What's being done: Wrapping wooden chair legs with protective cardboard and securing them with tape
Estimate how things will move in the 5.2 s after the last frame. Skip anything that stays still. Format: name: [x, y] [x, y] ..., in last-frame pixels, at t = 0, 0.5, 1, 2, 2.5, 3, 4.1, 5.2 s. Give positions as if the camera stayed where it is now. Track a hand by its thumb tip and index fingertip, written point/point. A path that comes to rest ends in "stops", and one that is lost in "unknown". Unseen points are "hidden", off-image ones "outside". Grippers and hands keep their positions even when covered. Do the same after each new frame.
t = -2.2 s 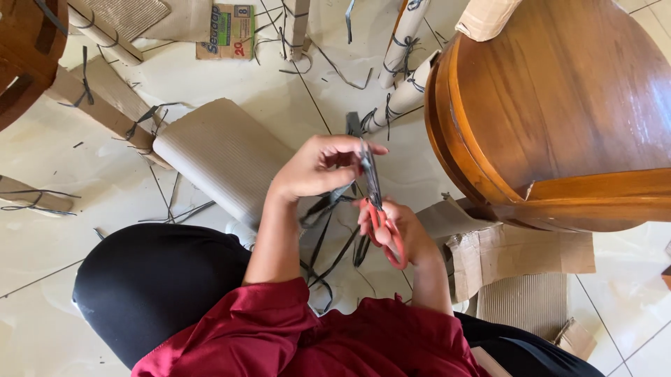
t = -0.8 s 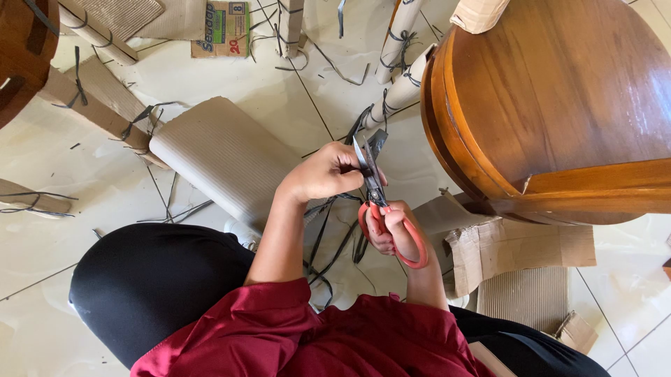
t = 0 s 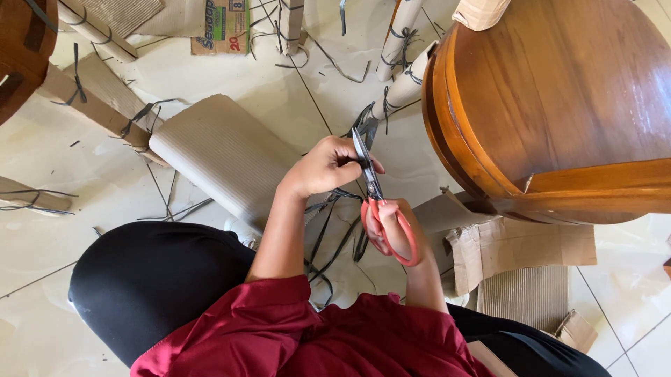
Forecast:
red-handled scissors: [379, 203] [383, 206] [378, 203] [373, 223] stops
grey plastic tying strip: [366, 141] [364, 140] [363, 137] [380, 159] [380, 153] [370, 133] [414, 168] [383, 168]
long dark plastic twine bundle: [330, 202] [333, 200] [328, 204] [364, 232] stops
left hand: [355, 170]/[366, 179] [352, 164]/[364, 167] [361, 161]/[377, 165] [370, 168]/[383, 175] [362, 152]/[382, 152] [369, 140]/[389, 152] [402, 172]/[413, 174] [399, 166]/[400, 163]
right hand: [387, 193]/[380, 234] [414, 222]/[352, 211] [377, 193]/[375, 230] [367, 193]/[362, 187] [375, 179]/[358, 190] [355, 211]/[350, 214] [430, 165]/[440, 155] [373, 167]/[343, 166]

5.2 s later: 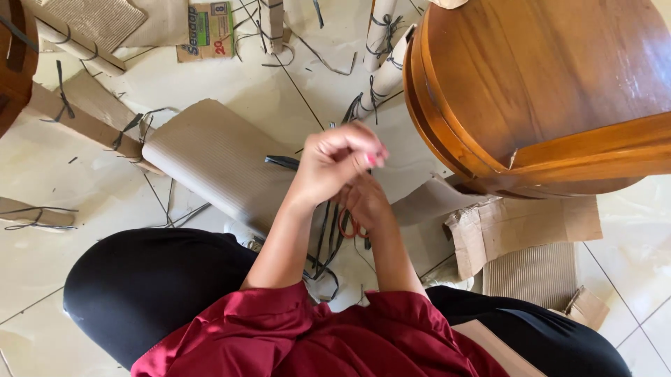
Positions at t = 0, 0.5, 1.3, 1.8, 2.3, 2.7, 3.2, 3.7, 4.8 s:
grey plastic tying strip: [369, 162] [377, 157] [390, 143] [400, 153] [393, 157] [398, 161] [399, 159] [397, 163] [393, 161]
left hand: [378, 159]/[378, 156] [372, 149]/[369, 143] [383, 144]/[389, 138] [394, 153]/[399, 144] [392, 150]/[396, 143] [398, 170]/[398, 133] [386, 159]/[393, 156] [393, 167]/[390, 169] [391, 164]/[386, 168]
right hand: [362, 162]/[334, 164] [382, 154]/[365, 159] [392, 154]/[397, 140] [400, 155]/[406, 158] [398, 158]/[408, 164] [407, 160]/[422, 157] [405, 165]/[423, 158] [400, 162]/[415, 169] [405, 163]/[407, 162]

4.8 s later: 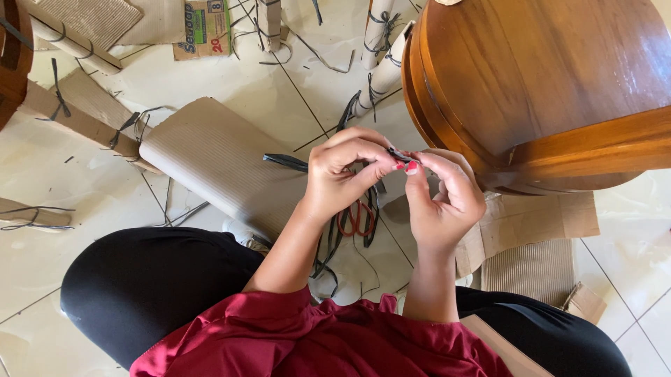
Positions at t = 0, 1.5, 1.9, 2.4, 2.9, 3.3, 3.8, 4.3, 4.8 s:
grey plastic tying strip: [401, 157] [404, 168] [403, 169] [403, 170] [404, 170] [404, 170] [403, 170] [397, 166] [401, 160]
left hand: [398, 160]/[394, 164] [400, 168]/[395, 174] [394, 166]/[395, 178] [393, 165]/[394, 179] [395, 170]/[394, 179] [394, 171]/[393, 180] [393, 171]/[390, 182] [396, 176]/[380, 170] [396, 166]/[395, 146]
right hand: [412, 159]/[415, 158] [409, 166]/[414, 174] [407, 166]/[409, 173] [410, 163]/[407, 175] [411, 163]/[407, 176] [410, 164]/[407, 173] [408, 164]/[409, 172] [394, 167]/[404, 167] [408, 166]/[418, 155]

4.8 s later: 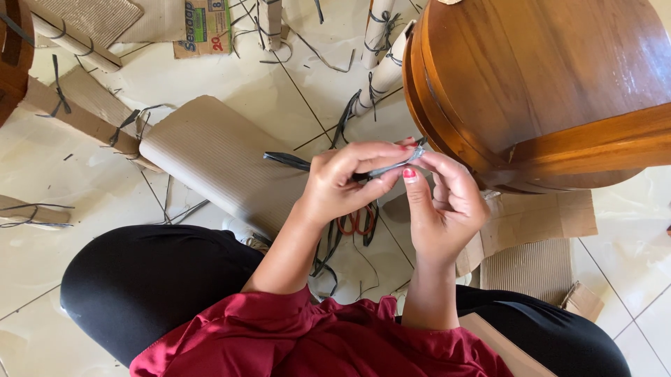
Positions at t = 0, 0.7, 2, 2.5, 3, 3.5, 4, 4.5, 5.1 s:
grey plastic tying strip: [404, 161] [415, 155] [415, 156] [414, 157] [420, 158] stops
left hand: [398, 168]/[398, 148] [416, 174]/[405, 108] [421, 158]/[415, 168] [421, 158]/[417, 167] [419, 160]/[426, 156] [421, 164]/[428, 152] [419, 160]/[427, 153] stops
right hand: [410, 168]/[420, 157] [418, 167]/[433, 159] [420, 156]/[440, 158] [418, 154]/[437, 164] [423, 156]/[436, 158] [425, 155]/[437, 163] [423, 154]/[441, 164] [422, 153]/[439, 163] [421, 156]/[435, 161]

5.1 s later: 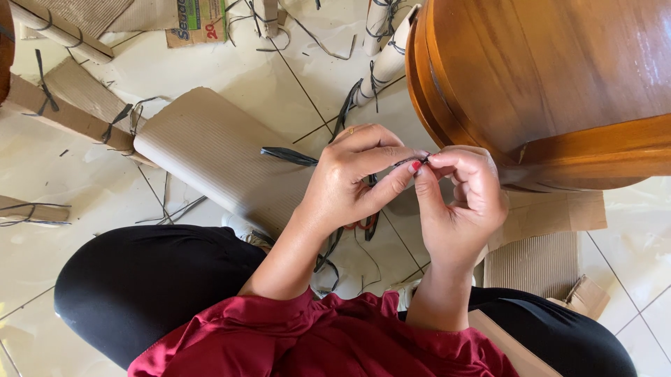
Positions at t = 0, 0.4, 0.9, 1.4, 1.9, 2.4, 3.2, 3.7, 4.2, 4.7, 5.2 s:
grey plastic tying strip: [417, 160] [414, 166] [397, 197] [386, 217] [386, 214] [388, 211] [389, 209] [392, 203] [390, 202] [386, 200] [375, 172]
left hand: [416, 162]/[423, 158] [411, 165]/[425, 158] [403, 197]/[415, 172] [395, 219]/[399, 203] [391, 215]/[384, 208] [394, 207]/[385, 203] [392, 201]/[384, 201] [398, 202]/[391, 192] [398, 197]/[396, 194] [394, 190]/[393, 189] [340, 140]/[337, 140]
right hand: [418, 156]/[433, 162] [415, 156]/[426, 166] [399, 182]/[411, 193] [388, 204]/[404, 212] [388, 206]/[399, 216] [393, 210]/[402, 212] [391, 202]/[400, 213] [397, 195]/[407, 203] [394, 195]/[403, 198] [394, 193]/[405, 191] [436, 203]/[445, 200]

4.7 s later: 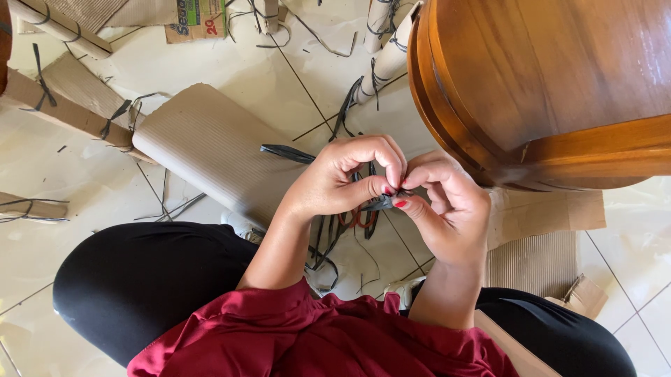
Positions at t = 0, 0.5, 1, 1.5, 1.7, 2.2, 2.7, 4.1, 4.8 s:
grey plastic tying strip: [386, 199] [375, 171] [330, 158] [382, 169] [371, 180] [207, 91] [366, 133] [405, 150] [401, 164]
narrow grey plastic tying strip: hidden hidden hidden hidden hidden [365, 205] [385, 184] [438, 166] [445, 168]
left hand: [394, 189]/[393, 187] [341, 139]/[337, 138] [296, 106]/[293, 97] [346, 168]/[347, 174] [341, 168]/[350, 172] [205, 91]/[176, 72] [363, 130]/[364, 127] [404, 151]/[404, 114] [408, 149]/[408, 125]
right hand: [394, 192]/[405, 190] [436, 202]/[445, 199] [421, 174]/[427, 163] [437, 148]/[424, 157] [476, 137]/[463, 154] [367, 200]/[383, 206] [393, 190]/[386, 146] [411, 152]/[415, 153] [419, 158]/[424, 163]

